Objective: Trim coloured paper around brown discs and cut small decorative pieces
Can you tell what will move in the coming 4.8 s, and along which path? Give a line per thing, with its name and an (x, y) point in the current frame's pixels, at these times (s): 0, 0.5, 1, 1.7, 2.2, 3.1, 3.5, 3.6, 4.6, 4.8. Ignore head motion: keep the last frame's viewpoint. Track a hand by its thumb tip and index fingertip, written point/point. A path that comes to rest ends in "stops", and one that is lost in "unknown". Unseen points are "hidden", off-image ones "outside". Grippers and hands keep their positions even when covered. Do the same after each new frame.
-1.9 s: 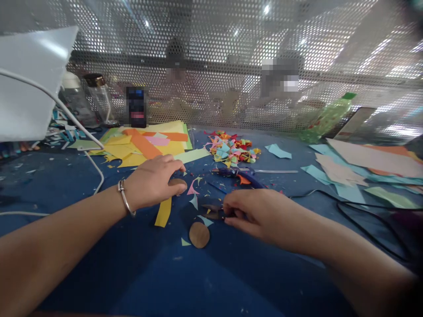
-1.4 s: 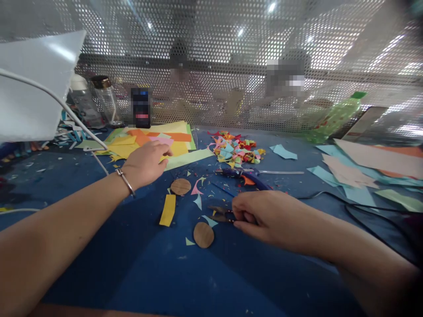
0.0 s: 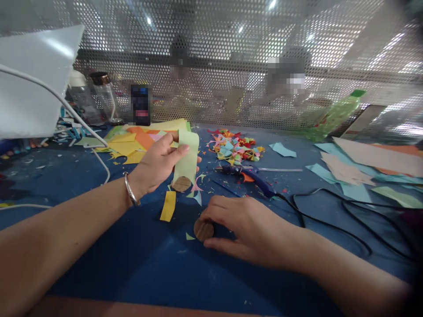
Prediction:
light green paper strip: (187, 157) (198, 159) (207, 163) (209, 162) (202, 156) (209, 159) (216, 160) (216, 155) (199, 148) (200, 148)
brown disc: (204, 230) (212, 188) (209, 190) (210, 190) (203, 170) (211, 175) (217, 176) (217, 174) (205, 167) (205, 169)
dark thread snips: (231, 210) (238, 216) (238, 216) (238, 216) (238, 216) (234, 205) (227, 198) (225, 195) (234, 186) (231, 188)
left hand: (192, 146)/(190, 142) (203, 158)/(200, 154) (213, 167)/(212, 163) (222, 191)/(214, 158) (210, 172)/(207, 169) (220, 174)/(218, 167) (226, 178)/(225, 168) (225, 173)/(224, 161) (215, 165)/(212, 157) (214, 165)/(211, 159)
right hand: (208, 242)/(203, 230) (224, 185)/(219, 192) (219, 185)/(219, 194) (218, 183)/(219, 190) (222, 189)/(226, 196) (230, 195)/(237, 201) (230, 186)/(233, 195) (232, 183)/(229, 188) (229, 166)/(225, 175) (219, 177)/(221, 176)

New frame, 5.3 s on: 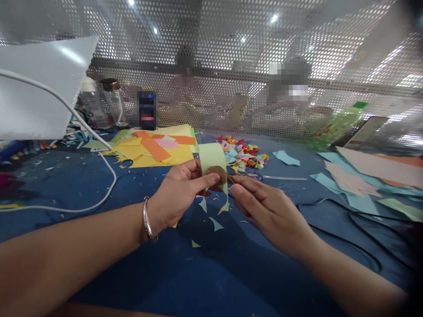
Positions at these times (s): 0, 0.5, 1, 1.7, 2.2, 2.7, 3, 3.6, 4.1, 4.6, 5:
light green paper strip: (213, 158) (221, 162) (222, 163) (223, 164) (228, 164) (230, 165) (232, 165) (234, 165) stops
brown disc: (215, 177) (222, 185) (223, 186) (224, 188) (223, 188) (222, 187) (222, 187) (219, 184) stops
left hand: (223, 176)/(221, 172) (233, 185)/(230, 181) (235, 188)/(231, 183) (236, 189)/(233, 183) (236, 190)/(229, 186) (233, 188)/(226, 185) (232, 188)/(222, 186) (231, 188)/(224, 184) (230, 188)/(224, 180) (229, 183)/(228, 183) (229, 185)/(227, 185)
right hand: (230, 186)/(224, 192) (234, 181)/(241, 205) (235, 183)/(243, 206) (238, 184)/(245, 210) (237, 185)/(248, 209) (237, 184)/(247, 209) (237, 185)/(249, 209) (236, 187)/(248, 209) (234, 184)/(247, 209) (234, 182)/(244, 209) (232, 183)/(242, 210)

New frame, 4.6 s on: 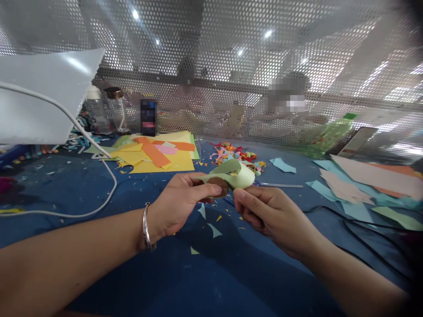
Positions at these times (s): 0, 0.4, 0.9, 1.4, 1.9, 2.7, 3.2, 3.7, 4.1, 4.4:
light green paper strip: (235, 173) (235, 172) (236, 172) (234, 175) (233, 177) (234, 180) (230, 180) (228, 180) (227, 182) (227, 184)
brown disc: (217, 188) (217, 188) (216, 189) (213, 185) (210, 181) (214, 186) (221, 195) (220, 197) (218, 195) (214, 190)
dark thread snips: hidden hidden (232, 192) (242, 200) (246, 202) (246, 201) (235, 195) stops
left hand: (227, 190)/(227, 190) (228, 192)/(226, 192) (226, 192)/(224, 193) (223, 189)/(222, 189) (219, 183)/(219, 183) (221, 189)/(222, 190) (233, 203)/(233, 200) (230, 202)/(229, 202) (225, 201)/(223, 201) (226, 198)/(224, 195)
right hand: (233, 189)/(242, 216) (231, 190)/(241, 216) (231, 191)/(241, 218) (233, 186)/(234, 214) (236, 186)/(237, 216) (233, 187)/(240, 216) (231, 191)/(242, 219) (231, 192)/(246, 220) (230, 196)/(246, 218) (229, 199)/(245, 214)

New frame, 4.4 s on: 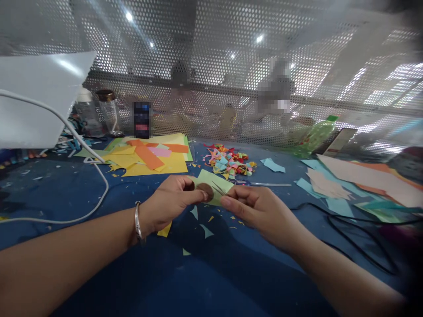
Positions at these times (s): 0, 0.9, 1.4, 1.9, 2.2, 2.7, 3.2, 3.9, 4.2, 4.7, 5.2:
light green paper strip: (216, 185) (211, 176) (210, 177) (205, 178) (205, 177) (204, 178) (205, 177) (207, 179) (206, 178) stops
brown disc: (204, 192) (208, 189) (203, 185) (210, 195) (211, 195) (210, 193) (209, 192) (209, 194) (209, 195) (214, 194) (210, 192)
dark thread snips: (225, 194) (232, 189) (224, 192) (223, 192) (224, 191) (225, 192) (226, 193) (230, 192) (232, 192) (235, 191) hidden
left hand: (215, 199)/(214, 196) (219, 187)/(214, 190) (215, 183)/(210, 187) (224, 192)/(217, 197) (224, 193)/(215, 196) (220, 194)/(216, 196) (220, 194)/(216, 198) (220, 199)/(221, 197) (221, 200)/(219, 198) (222, 194)/(213, 202) (216, 187)/(213, 193)
right hand: (217, 200)/(234, 214) (220, 192)/(217, 198) (221, 188)/(220, 209) (221, 189)/(230, 212) (221, 189)/(231, 212) (223, 191)/(234, 214) (224, 193)/(236, 214) (222, 195)/(236, 215) (226, 187)/(235, 207) (218, 197)/(226, 206) (225, 188)/(227, 207)

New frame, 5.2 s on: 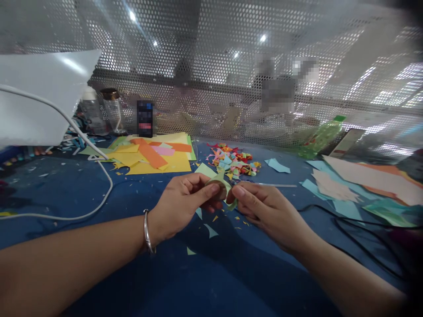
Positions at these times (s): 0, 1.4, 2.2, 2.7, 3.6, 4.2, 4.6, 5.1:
brown disc: (216, 191) (215, 190) (216, 193) (215, 193) (216, 199) (216, 200) (222, 222) (219, 202)
dark thread snips: hidden (239, 188) hidden hidden hidden (232, 193) stops
left hand: (222, 186)/(219, 193) (227, 193)/(221, 195) (227, 195)/(223, 197) (225, 198)/(221, 199) (225, 205)/(221, 208) (225, 206)/(216, 211) (228, 228)/(224, 210) (229, 206)/(212, 184)
right hand: (232, 187)/(233, 207) (230, 192)/(242, 215) (230, 193)/(241, 216) (228, 197)/(245, 217) (227, 200)/(247, 219) (230, 197)/(248, 217) (231, 189)/(242, 207) (226, 198)/(232, 209)

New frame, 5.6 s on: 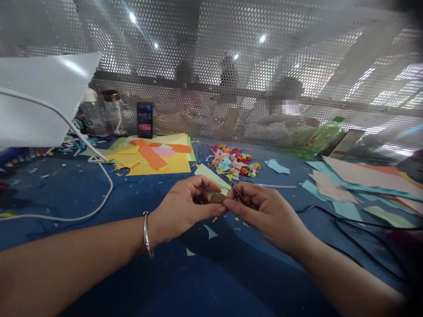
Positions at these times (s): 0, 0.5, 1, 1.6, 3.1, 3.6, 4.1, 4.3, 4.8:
dark thread snips: (242, 198) (243, 196) (243, 195) (243, 193) (240, 191) (232, 192) (231, 197) stops
left hand: (232, 210)/(218, 193) (229, 206)/(220, 178) (229, 208)/(221, 186) (229, 204)/(219, 208) (228, 199)/(221, 202) (228, 203)/(223, 206) (228, 205)/(227, 206) (228, 205)/(228, 207) (228, 205)/(230, 204)
right hand: (223, 201)/(232, 211) (223, 198)/(225, 201) (224, 201)/(233, 207) (227, 198)/(231, 205) (229, 194)/(234, 207) (230, 198)/(233, 214) (229, 200)/(239, 219) (230, 201)/(240, 219) (231, 199)/(242, 220)

